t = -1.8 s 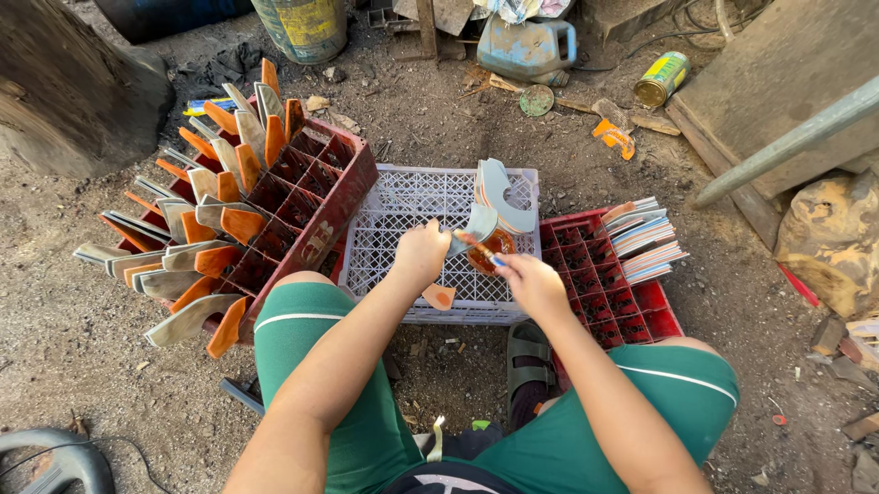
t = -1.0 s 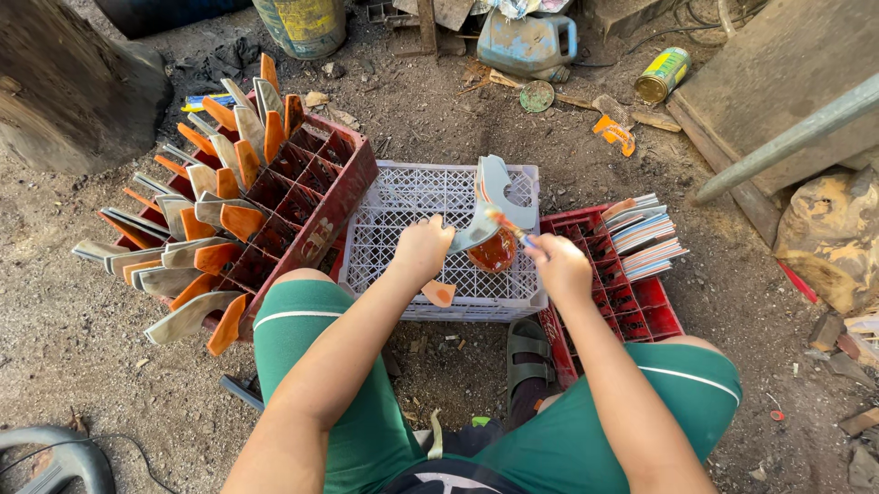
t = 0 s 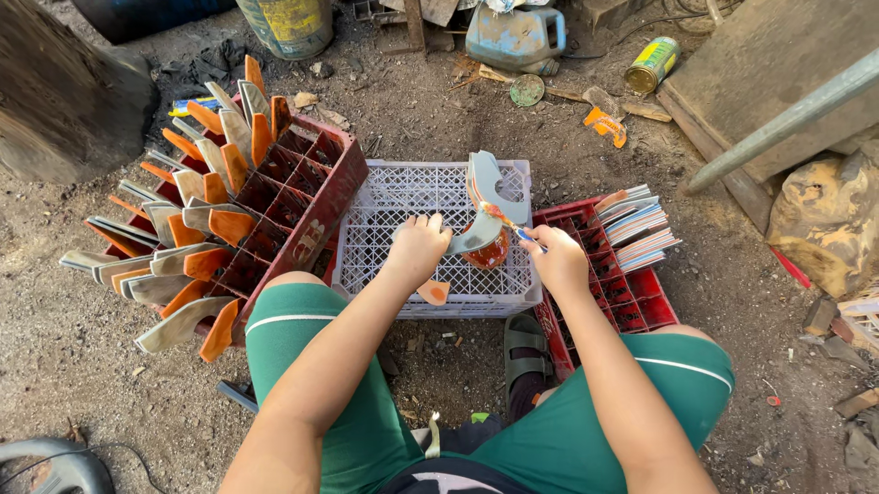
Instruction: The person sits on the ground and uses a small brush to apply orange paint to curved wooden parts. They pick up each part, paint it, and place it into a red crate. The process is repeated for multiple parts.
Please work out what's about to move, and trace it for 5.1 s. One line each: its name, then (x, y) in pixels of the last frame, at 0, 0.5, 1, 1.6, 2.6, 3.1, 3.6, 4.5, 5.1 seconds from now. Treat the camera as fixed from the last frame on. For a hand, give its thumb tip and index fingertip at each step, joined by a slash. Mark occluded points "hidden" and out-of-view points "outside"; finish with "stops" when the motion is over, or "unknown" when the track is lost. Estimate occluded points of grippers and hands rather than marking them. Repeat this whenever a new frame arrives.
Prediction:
small blue and white brush: (518, 231) (511, 255) (501, 246) (505, 240) (523, 233) (507, 246) (528, 234) (502, 261) (501, 255)
bunch of grey curved parts: (475, 233) (463, 229) (469, 227) (472, 239) (465, 226) (460, 235) (445, 255) (463, 253) (474, 251)
left hand: (431, 246)/(440, 238) (421, 246)/(427, 238) (430, 247)/(437, 239) (431, 251)/(440, 241) (451, 267)/(443, 240) (464, 269)/(449, 248) (434, 256)/(458, 257) (448, 247)/(474, 249) (460, 240)/(487, 249)
right hand: (520, 246)/(527, 237) (523, 261)/(523, 258) (506, 255)/(513, 249) (515, 247)/(521, 239) (529, 242)/(537, 235) (517, 256)/(521, 251) (537, 244)/(543, 235) (507, 269)/(507, 253) (514, 263)/(511, 250)

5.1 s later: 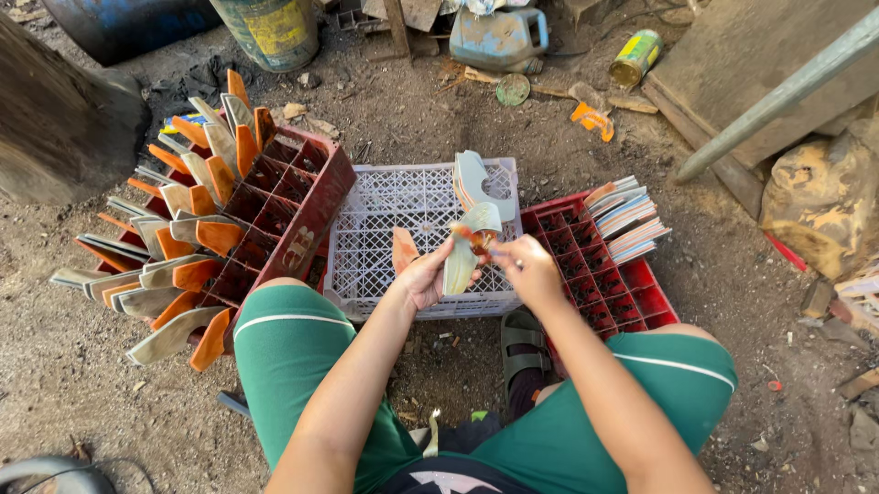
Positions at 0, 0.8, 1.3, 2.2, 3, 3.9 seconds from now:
small blue and white brush: (488, 250) (505, 250) (495, 240) (513, 231) (507, 230) (481, 248)
bunch of grey curved parts: (461, 247) (447, 238) (455, 244) (456, 246) (435, 242) (444, 244)
left hand: (447, 237)/(475, 245) (433, 235)/(456, 235) (442, 241)/(463, 240) (442, 250)/(463, 250) (416, 241)/(446, 239) (425, 246)/(452, 243)
right hand: (501, 257)/(497, 244) (514, 259)/(507, 252) (497, 255)/(501, 245) (511, 243)/(514, 232) (513, 246)/(511, 237) (493, 257)/(492, 242)

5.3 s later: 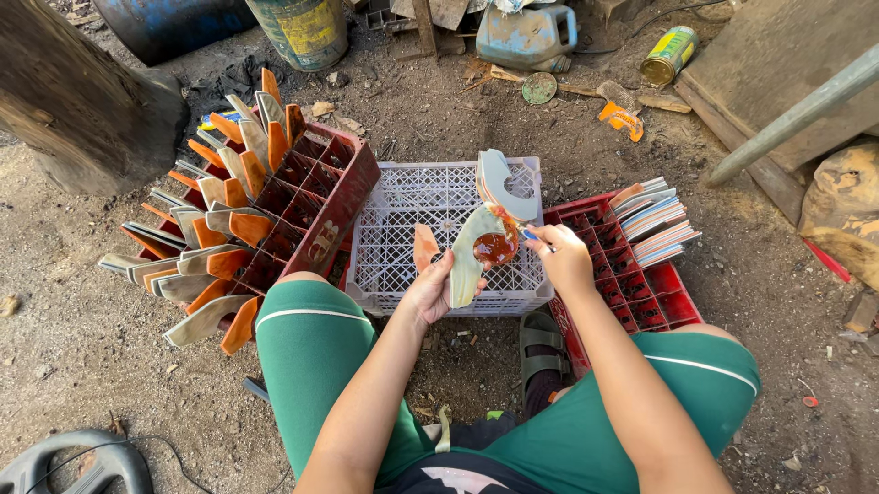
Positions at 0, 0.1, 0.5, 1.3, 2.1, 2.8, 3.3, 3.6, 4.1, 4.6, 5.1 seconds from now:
small blue and white brush: (525, 232) (498, 251) (519, 251) (515, 259) (512, 260) (510, 277) (506, 272) (492, 278) (495, 256) (516, 249) (506, 247)
bunch of grey curved parts: (464, 254) (458, 247) (449, 241) (457, 244) (452, 241) (451, 243) (454, 244) (450, 239) (427, 221) (391, 187) (310, 155)
left hand: (445, 247)/(474, 248) (439, 244)/(469, 243) (432, 240)/(458, 237) (436, 244)/(470, 242) (433, 241)/(462, 237) (432, 242)/(463, 240) (435, 246)/(467, 243) (433, 240)/(459, 235) (406, 222)/(436, 215) (377, 187)/(402, 183) (303, 202)/(292, 161)
right hand: (522, 246)/(525, 234) (509, 261)/(508, 245) (534, 261)/(528, 244) (530, 269)/(523, 255) (522, 271)/(518, 257) (525, 285)/(518, 273) (518, 281)/(512, 269) (505, 286)/(500, 274) (512, 266)/(507, 251) (540, 264)/(528, 248) (533, 252)/(535, 237)

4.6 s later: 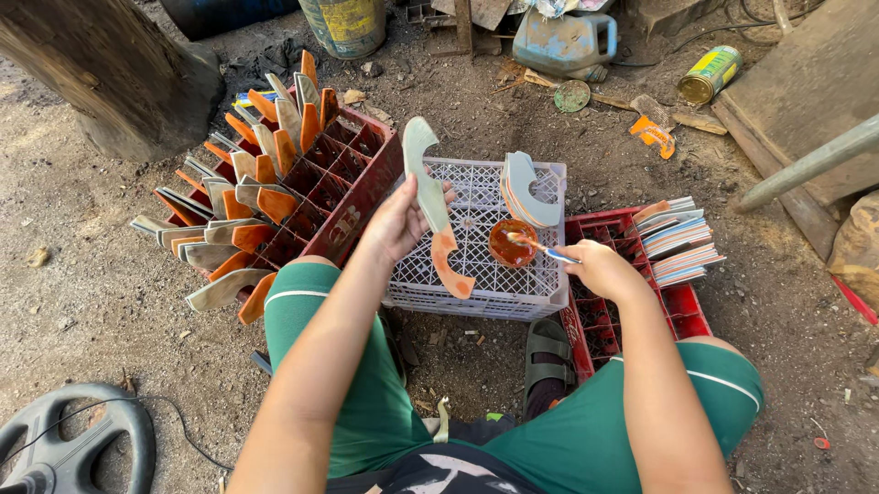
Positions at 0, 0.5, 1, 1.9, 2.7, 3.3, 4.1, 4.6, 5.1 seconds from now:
small blue and white brush: (544, 248) (534, 247) (531, 254) (470, 208) stops
bunch of grey curved parts: (423, 176) (348, 137) (291, 157) (276, 131) (286, 151) (288, 155) (292, 157) (298, 146) (298, 138)
left hand: (410, 174)/(434, 172) (337, 182)/(329, 141) (253, 169)/(261, 114) (295, 148)/(280, 137) (276, 176)/(299, 153) (272, 181)/(304, 160) (270, 152)/(270, 162) (283, 146)/(280, 143) (289, 146)/(287, 143)
right hand: (563, 268)/(552, 250) (556, 255)/(559, 241) (549, 259)/(555, 236) (415, 152)/(421, 145) (276, 133)/(278, 122) (278, 132)/(280, 128) (289, 136)/(289, 131) (290, 132)/(288, 126) (287, 127)/(286, 122)

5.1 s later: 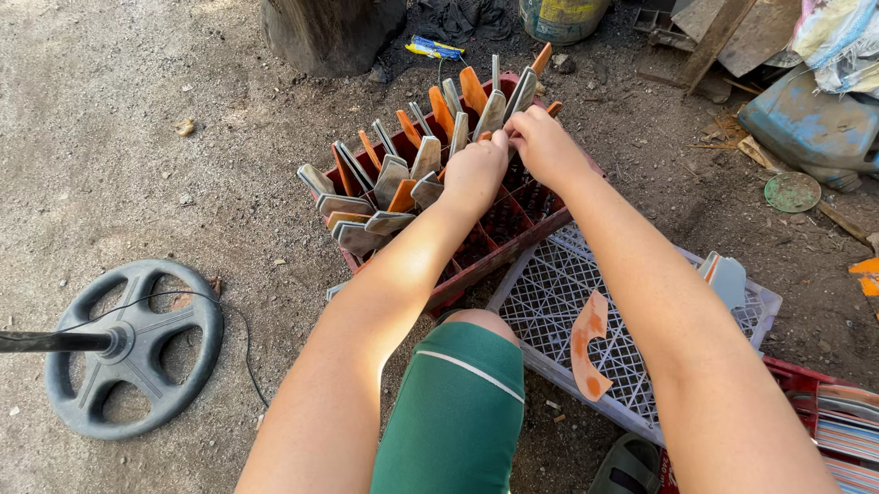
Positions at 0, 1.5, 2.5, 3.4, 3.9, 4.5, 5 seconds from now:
bunch of grey curved parts: (510, 150) (500, 148) (491, 150) (486, 173) stops
left hand: (491, 151)/(492, 147) (485, 159)/(486, 149) (476, 161)/(472, 154) (481, 142)/(483, 130) (481, 157)/(479, 139) (487, 128)/(490, 120) (492, 133)/(492, 125)
right hand: (509, 136)/(510, 129) (499, 139)/(497, 131) (497, 132)/(496, 130) (486, 163)/(502, 147) (487, 165)/(502, 147) (489, 150)/(510, 148) (487, 160)/(502, 150)

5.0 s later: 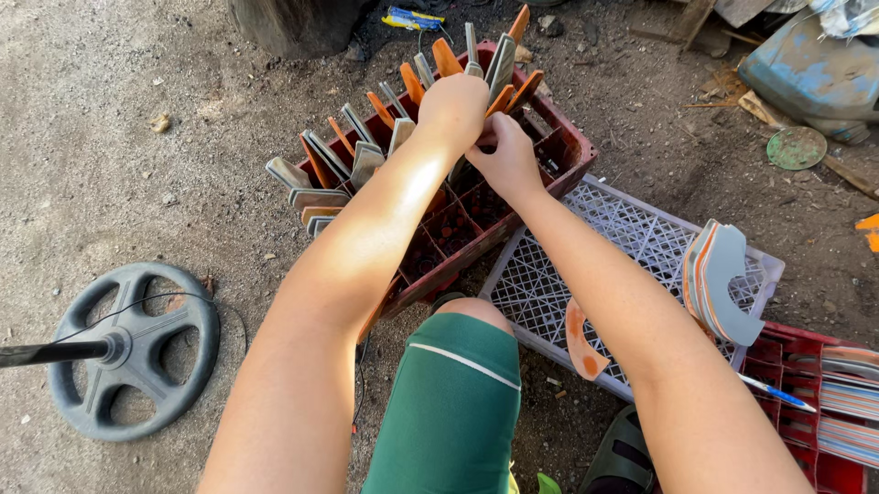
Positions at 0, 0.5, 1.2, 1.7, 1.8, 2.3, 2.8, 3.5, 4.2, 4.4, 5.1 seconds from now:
small blue and white brush: (766, 390) (766, 390) (766, 390) (766, 390) (766, 390) (757, 420) (755, 418) (753, 416) outside outside (830, 468)
bunch of grey curved parts: (459, 167) (459, 167) (464, 158) (497, 190) (504, 198) (545, 239) stops
orange curved part: (575, 335) (575, 335) (575, 335) (575, 335) (575, 335) (599, 332) (582, 326) (656, 319) (672, 291) (697, 299) (709, 311)
left hand: (467, 115)/(467, 107) (463, 124)/(465, 120) (461, 113)/(492, 46) (508, 139)/(555, 88) (560, 166)/(608, 120) (632, 378)/(605, 340) (610, 374)/(579, 333) (667, 355)/(660, 341) (685, 322)/(687, 315) (696, 338)/(699, 330) (710, 346)/(712, 345)
right hand: (462, 146)/(478, 133) (462, 144)/(479, 133) (466, 131)/(488, 116) (645, 202)/(647, 196) (713, 268)/(717, 260) (748, 423)/(760, 387) (750, 407)/(755, 397) (729, 399)/(733, 386) (836, 461)/(835, 442) (819, 450)/(823, 435) (775, 414)/(778, 405)

